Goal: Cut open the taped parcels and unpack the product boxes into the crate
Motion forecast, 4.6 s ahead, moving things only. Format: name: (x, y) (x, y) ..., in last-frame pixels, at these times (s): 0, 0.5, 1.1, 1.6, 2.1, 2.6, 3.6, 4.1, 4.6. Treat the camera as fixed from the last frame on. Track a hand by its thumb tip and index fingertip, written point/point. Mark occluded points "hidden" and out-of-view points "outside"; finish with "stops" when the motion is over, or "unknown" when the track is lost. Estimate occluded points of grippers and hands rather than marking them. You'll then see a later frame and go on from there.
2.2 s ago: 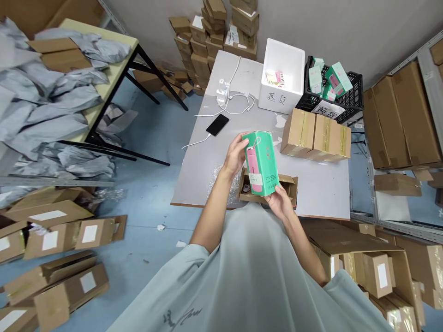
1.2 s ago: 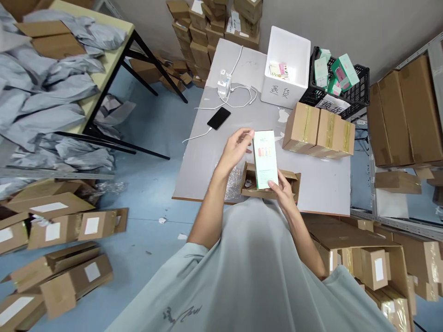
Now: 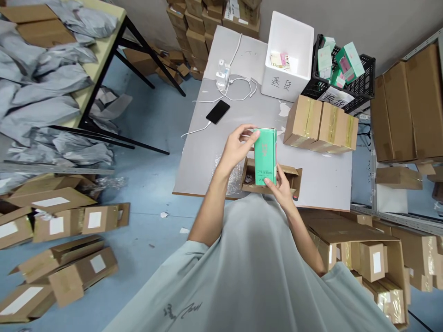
green and pink product box: (265, 157) (263, 164) (261, 158) (251, 165) (264, 176) (299, 158) (344, 64) (338, 64) (338, 64)
left hand: (262, 133)/(258, 130) (261, 139)/(257, 134) (244, 154)/(242, 151) (237, 162)/(242, 158) (269, 151)/(271, 153) (307, 154)/(304, 141) (352, 84)/(342, 82) (315, 140)/(312, 139) (278, 172)/(275, 169)
right hand: (264, 178)/(271, 160) (270, 183)/(263, 184) (267, 172)/(277, 156) (250, 186)/(256, 166) (262, 198)/(257, 191) (314, 177)/(312, 161) (365, 80)/(355, 84) (331, 130)/(323, 132) (302, 173)/(297, 171)

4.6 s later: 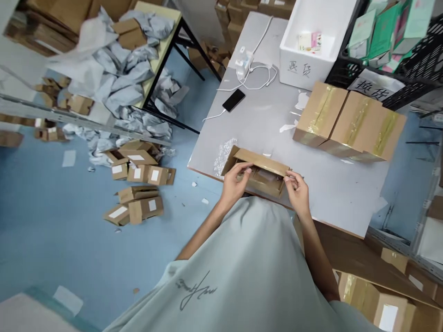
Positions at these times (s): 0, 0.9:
open empty cardboard box: (258, 172) (237, 175)
clear bubble wrap: (224, 156) (227, 167)
left hand: (251, 168)/(254, 165) (224, 170)/(230, 165)
right hand: (284, 176)/(283, 172) (217, 188)/(222, 184)

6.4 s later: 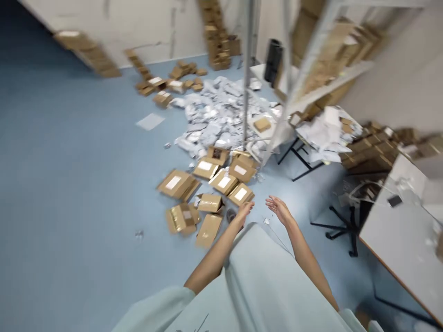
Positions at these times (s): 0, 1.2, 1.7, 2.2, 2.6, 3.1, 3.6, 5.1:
taped cardboard parcel with white label: hidden outside outside outside outside outside hidden (421, 264)
left hand: (257, 199)/(255, 203) outside outside outside outside outside outside (417, 251)/(406, 253)
right hand: (271, 197)/(269, 197) outside outside outside outside outside unknown

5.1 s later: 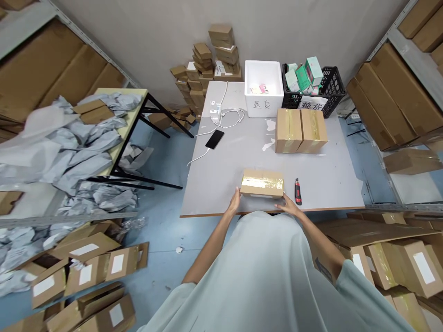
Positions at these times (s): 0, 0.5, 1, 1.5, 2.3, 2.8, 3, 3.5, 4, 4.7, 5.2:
taped cardboard parcel with white label: (262, 184) (266, 180) (266, 180) (264, 181) (263, 177) (262, 182) (263, 181) (264, 179) (263, 182) (271, 179) (260, 180)
left hand: (237, 185)/(244, 189) (250, 193)/(248, 188) (250, 195)/(249, 191) (245, 185)/(245, 180) (249, 192)/(249, 189) (242, 189)/(244, 190) (246, 195)/(246, 193) (243, 180)/(242, 180) (241, 183)/(240, 182) (250, 180)/(253, 186) (245, 179)/(243, 180)
right hand: (273, 205)/(276, 190) (282, 190)/(283, 179) (281, 192)/(281, 186) (283, 183)/(281, 178) (281, 186)/(280, 183) (284, 187)/(281, 187) (282, 193)/(279, 192) (285, 177)/(282, 178) (283, 181)/(282, 175) (287, 182)/(288, 176) (272, 181)/(271, 176)

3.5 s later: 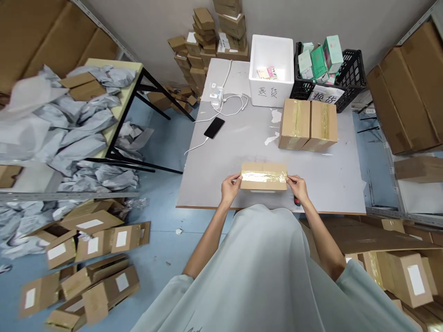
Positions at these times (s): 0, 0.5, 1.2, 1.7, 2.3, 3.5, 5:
taped cardboard parcel with white label: (264, 176) (262, 180) (272, 177) (259, 178) (270, 178) (263, 179) (273, 180)
left hand: (241, 177)/(241, 175) (239, 179)/(239, 177) (248, 176)/(252, 182) (243, 177)/(242, 177) (248, 177)/(249, 182) (237, 177)/(237, 176) (254, 181)/(252, 185)
right hand: (286, 178)/(283, 177) (283, 181)/(283, 175) (288, 183)/(289, 176) (272, 182)/(271, 174) (291, 182)/(288, 178) (285, 181)/(282, 178) (296, 180)/(298, 172)

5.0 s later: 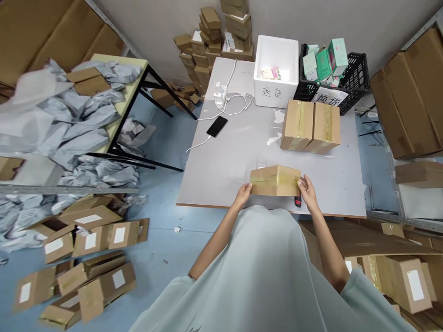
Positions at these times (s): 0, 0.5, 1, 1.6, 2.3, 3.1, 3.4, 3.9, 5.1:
taped cardboard parcel with white label: (275, 181) (264, 183) (264, 185) (264, 185) (264, 185) (267, 182) stops
taped cardboard parcel: (298, 125) (298, 125) (298, 125) (299, 123) (317, 123) stops
taped cardboard parcel: (325, 127) (325, 127) (325, 127) (329, 123) (345, 124) stops
red and black utility knife: (298, 199) (298, 199) (298, 199) (298, 199) (298, 199) (297, 181) (277, 180) (256, 184) (291, 185)
left hand: (255, 181)/(254, 184) (245, 182)/(243, 181) (251, 164)/(247, 158) (293, 136)/(286, 131) (298, 147)/(289, 139) (251, 191)/(245, 175) (252, 191)/(248, 174) stops

